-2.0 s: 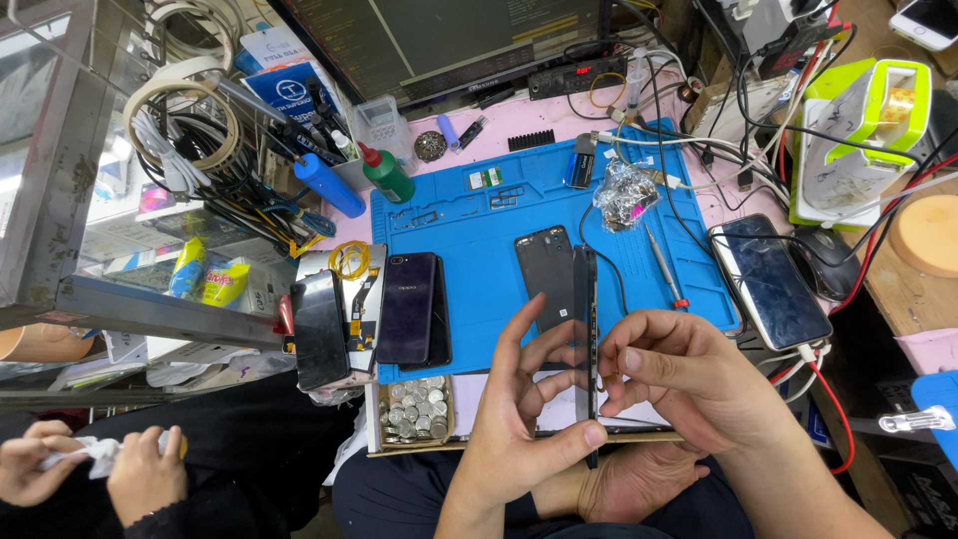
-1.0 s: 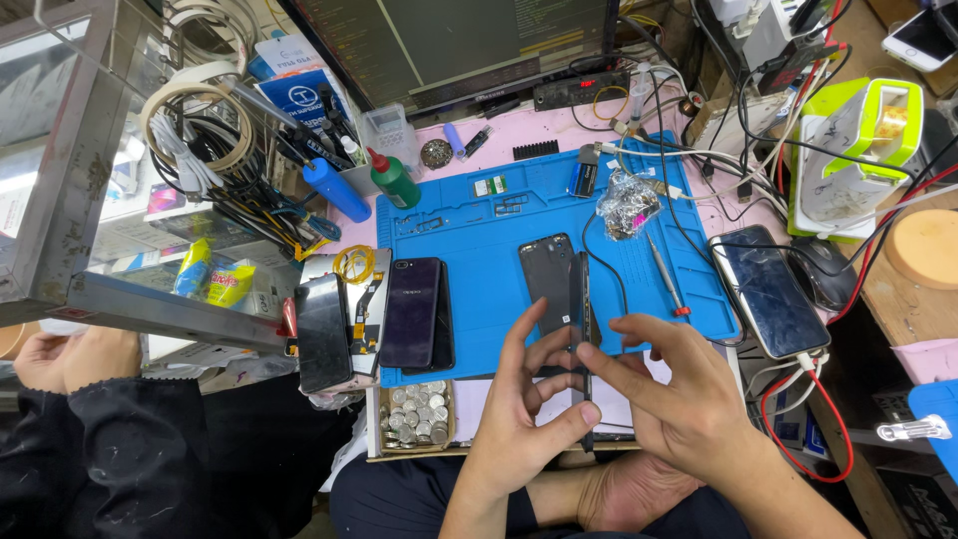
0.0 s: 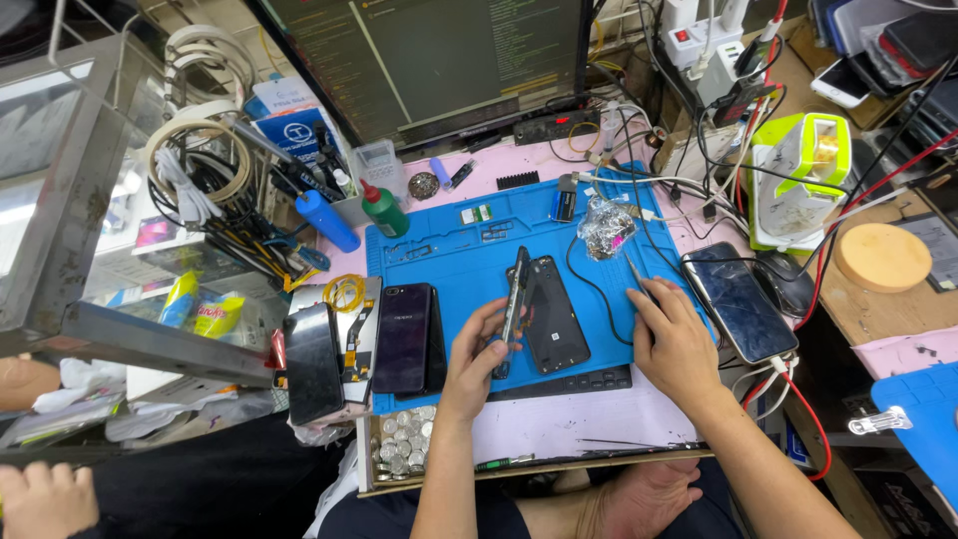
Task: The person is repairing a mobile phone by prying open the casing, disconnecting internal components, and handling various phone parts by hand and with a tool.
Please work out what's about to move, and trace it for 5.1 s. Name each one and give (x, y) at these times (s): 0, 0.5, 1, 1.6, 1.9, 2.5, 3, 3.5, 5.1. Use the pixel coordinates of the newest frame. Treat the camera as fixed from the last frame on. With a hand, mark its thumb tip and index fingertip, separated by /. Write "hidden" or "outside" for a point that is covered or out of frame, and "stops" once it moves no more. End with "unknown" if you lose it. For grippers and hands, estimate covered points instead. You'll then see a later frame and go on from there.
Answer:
black smartphone with back removed: (513, 307) (517, 313) (522, 318) (501, 328) (519, 323) (484, 230) hidden hidden (524, 307)
left hand: (505, 342)/(509, 298) (514, 359)/(509, 305) (504, 359)/(508, 312) (479, 348)/(492, 316) (498, 345)/(511, 310) (655, 426)/(679, 438) (675, 424)/(693, 442) (674, 424)/(695, 443) (505, 345)/(513, 310)
right hand: (640, 317)/(631, 291) (626, 313)/(618, 286) (623, 320)/(617, 299) outside/(655, 534) outside/(670, 534) outside outside outside unknown

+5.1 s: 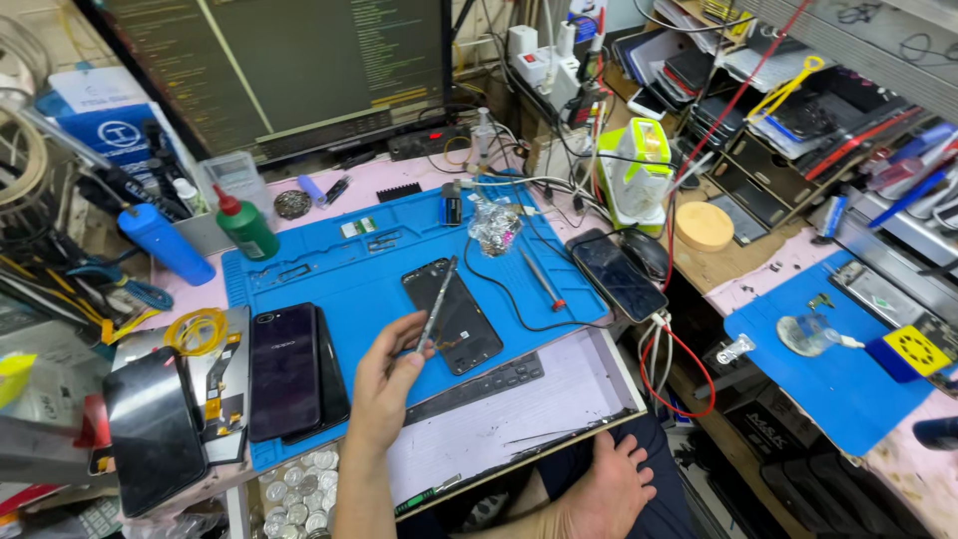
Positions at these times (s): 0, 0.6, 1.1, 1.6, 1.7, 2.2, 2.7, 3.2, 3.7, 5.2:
black smartphone with back removed: (433, 311) (413, 300) (411, 297) (418, 305) (418, 308) (407, 321) (386, 336) (382, 346) (397, 397) (405, 367)
small thin metal blade: hidden hidden hidden hidden hidden (488, 317) (461, 314) hidden hidden (469, 305)
left hand: (420, 355)/(421, 318) (405, 345)/(398, 307) (401, 340)/(394, 298) (406, 348)/(399, 305) (405, 349)/(401, 307) (395, 364)/(402, 324) (390, 372)/(381, 325) (389, 381)/(373, 338) (385, 420)/(389, 384) (399, 389)/(390, 363)

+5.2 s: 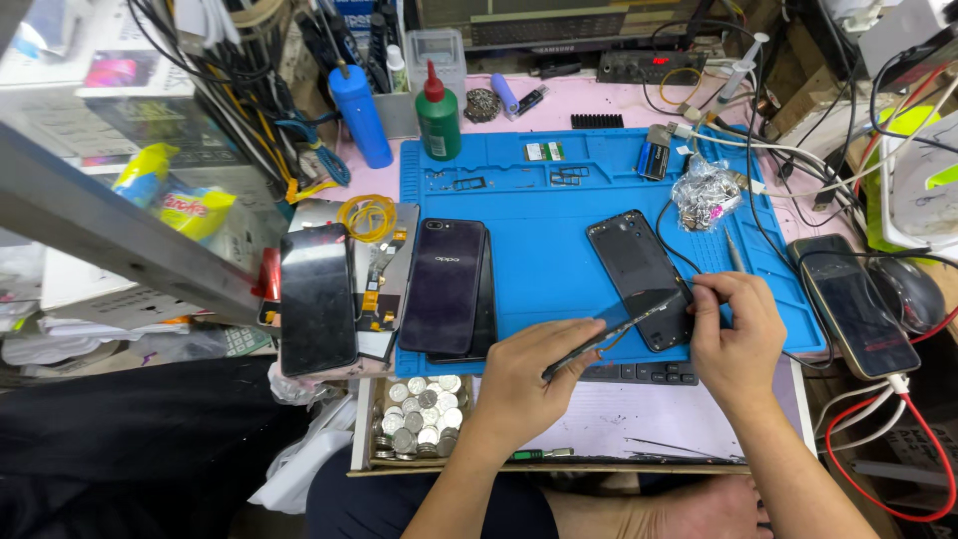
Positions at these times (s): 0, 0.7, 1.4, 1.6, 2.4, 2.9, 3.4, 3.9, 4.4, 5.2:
black smartphone with back removed: (611, 334) (614, 346) (618, 342) stops
small thin metal blade: (689, 284) (652, 348) (621, 372) (624, 373) (628, 377) stops
left hand: (594, 355)/(596, 323) (597, 369)/(605, 337) (603, 369)/(604, 337) (604, 373)/(604, 340) (607, 370)/(608, 339) (608, 377)/(610, 343) (609, 376)/(610, 342) (609, 376)/(609, 343) (607, 375)/(610, 344) (601, 370)/(606, 343)
right hand: (700, 286)/(701, 281) (657, 370)/(657, 353) (637, 389)/(628, 372) (637, 391)/(629, 373) (639, 399)/(631, 377) (642, 400)/(634, 380) (643, 403)/(634, 381) (644, 402)/(635, 380) (643, 406)/(633, 386) (642, 404)/(625, 382)

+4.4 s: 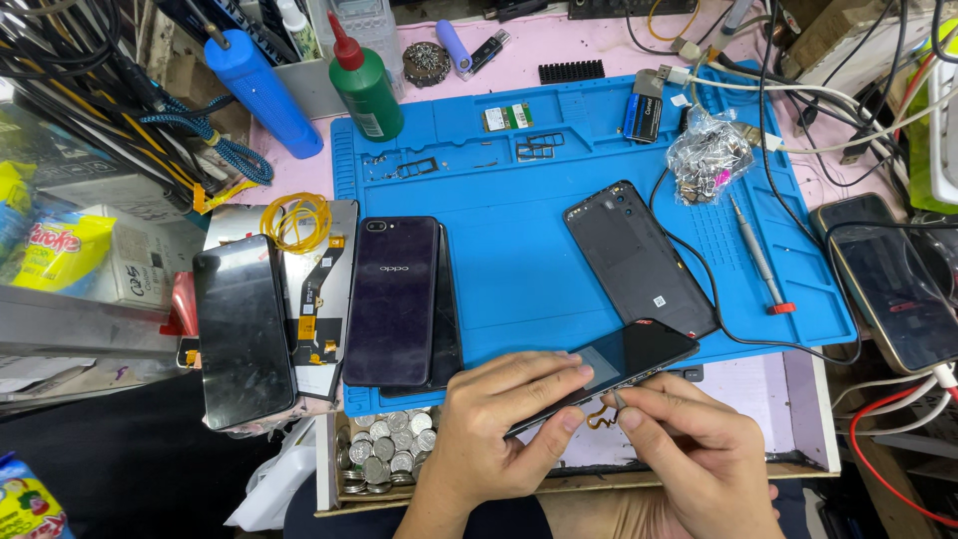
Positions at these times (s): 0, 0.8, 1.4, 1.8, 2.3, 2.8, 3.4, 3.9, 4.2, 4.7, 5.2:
small thin metal blade: (614, 398) (609, 395) (607, 398) (602, 394) (652, 399) (612, 402) (611, 407) (609, 406) (607, 404) stops
right hand: (629, 420)/(616, 395) (627, 419)/(607, 393) (624, 422)/(609, 395) (616, 421)/(599, 393) (666, 426)/(648, 398) (624, 425)/(612, 402) (625, 428)/(612, 402) (618, 422)/(612, 396) (620, 422)/(610, 401) (617, 428)/(604, 405) (607, 426)/(602, 400)

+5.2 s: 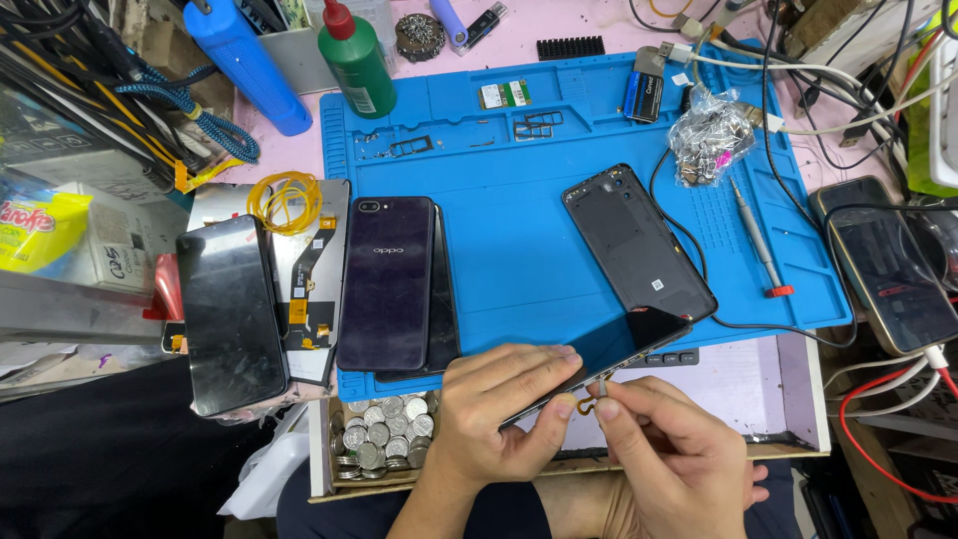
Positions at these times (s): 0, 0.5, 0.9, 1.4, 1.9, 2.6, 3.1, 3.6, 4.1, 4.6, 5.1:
black smartphone with back removed: (597, 356) (595, 356) (597, 357) (598, 356) (600, 356) (596, 354) (597, 356) (599, 350) (590, 366) (580, 361) (576, 367)
small thin metal blade: (599, 388) (596, 393) (618, 380) (617, 380) (622, 390) (609, 393) (601, 395) (602, 393) (601, 392) (584, 378) (588, 382)
left hand: (571, 393)/(571, 359) (571, 389)/(570, 358) (570, 392)/(572, 360) (573, 393)/(572, 357) (574, 394)/(573, 358) (570, 405)/(596, 377) (574, 405)/(587, 381) (583, 400)/(590, 353) (573, 385)/(573, 346) (566, 386)/(568, 356) (573, 388)/(569, 369)
right hand: (606, 410)/(601, 384) (605, 413)/(594, 390) (627, 397)/(625, 376) (624, 394)/(632, 371) (622, 395)/(635, 382) (607, 419)/(599, 401) (620, 413)/(608, 438) (623, 406)/(603, 408) (620, 403)/(600, 402) (607, 387)/(584, 394) (609, 391)/(586, 397)

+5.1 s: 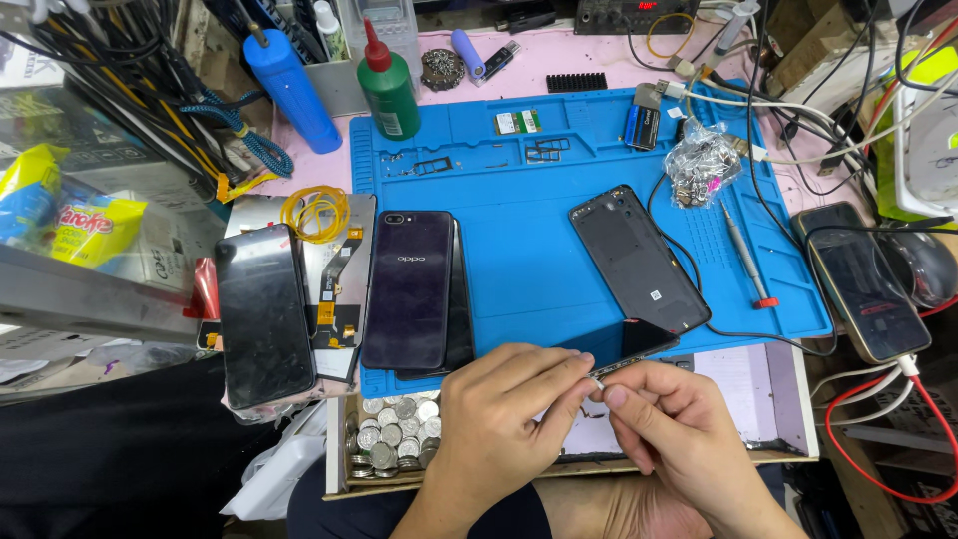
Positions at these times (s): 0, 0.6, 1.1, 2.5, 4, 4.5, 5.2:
small thin metal blade: (597, 383) (597, 386) (597, 390) (596, 395) (590, 392) (587, 395) (582, 402)
right hand: (617, 391)/(595, 397) (614, 400)/(594, 404) (614, 401)/(591, 403) (610, 409)/(590, 411) (609, 399)/(588, 415) (603, 404)/(581, 412) (600, 411)/(581, 423)

